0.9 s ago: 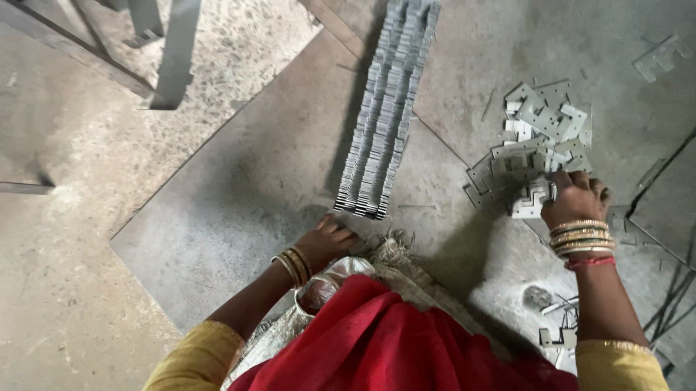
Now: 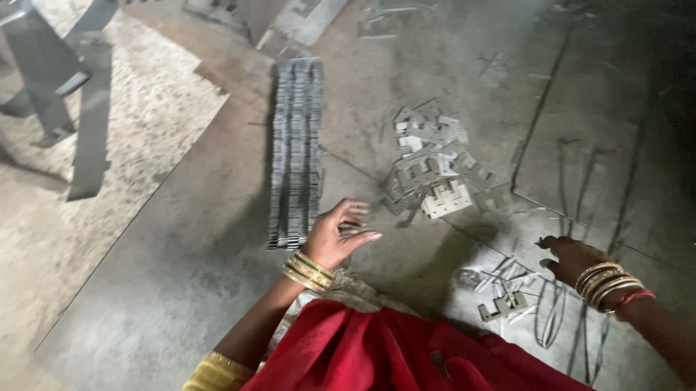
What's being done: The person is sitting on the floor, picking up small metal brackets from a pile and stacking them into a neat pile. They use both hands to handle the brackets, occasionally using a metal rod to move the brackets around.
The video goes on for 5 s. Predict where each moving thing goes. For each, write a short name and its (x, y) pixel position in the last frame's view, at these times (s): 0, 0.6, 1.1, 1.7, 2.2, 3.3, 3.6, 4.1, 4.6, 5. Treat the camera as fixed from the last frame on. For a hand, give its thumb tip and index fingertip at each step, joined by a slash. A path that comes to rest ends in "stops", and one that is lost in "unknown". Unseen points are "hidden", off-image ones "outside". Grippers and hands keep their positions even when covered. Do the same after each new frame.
looped wire rod with two hooked prongs: (570, 239) hidden hidden (345, 175) (340, 175) (505, 97) (462, 57) (541, 168) (549, 183) (545, 191)
long flat metal strip: (91, 119) (91, 119) (91, 119) (91, 119) (91, 119) (112, 114) (142, 95) (136, 97) (317, 107) (332, 137)
left hand: (373, 237)/(365, 213) (352, 255)/(346, 245) (377, 248)/(369, 235) (353, 198)/(342, 201) (346, 201)/(333, 196) (117, 204)/(116, 206) (176, 187)/(177, 180) (176, 167)/(177, 161) (302, 224)/(316, 210) (316, 248)/(334, 231)
right hand: (542, 261)/(544, 242) (513, 237)/(520, 224) (479, 228)/(480, 202) (416, 242)/(402, 203) (413, 235)/(409, 207) (503, 138)/(518, 123) (459, 85)/(468, 70) (565, 226)/(580, 209) (565, 243)/(581, 223) (563, 238)/(576, 215)

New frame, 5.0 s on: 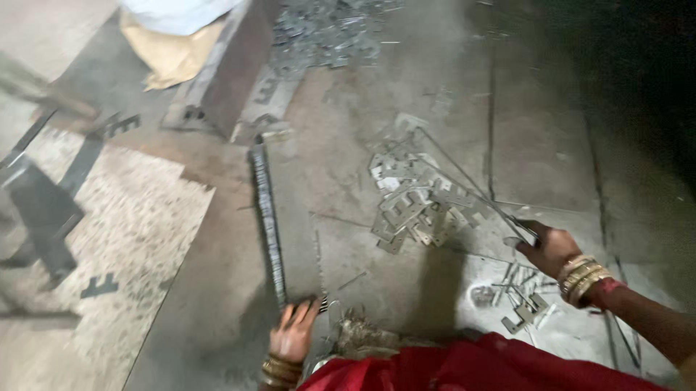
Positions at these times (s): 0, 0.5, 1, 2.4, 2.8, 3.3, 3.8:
looped wire rod with two hooked prongs: (495, 206) (532, 185) stops
long flat metal strip: (291, 217) (286, 217) (294, 214) (302, 159) stops
twisted wire rod: (601, 217) (601, 217) (663, 184) outside outside outside outside
left hand: (304, 324)/(316, 302) (304, 318)/(313, 300) (326, 317)/(331, 296) (496, 286)/(505, 268) (523, 270)/(521, 230) (509, 237)/(513, 232) (497, 243)/(503, 230)
right hand: (517, 246)/(522, 222) (574, 245)/(592, 230) (653, 295)/(648, 302) (677, 335)/(688, 318) (685, 177)/outside (659, 86)/(662, 91) outside

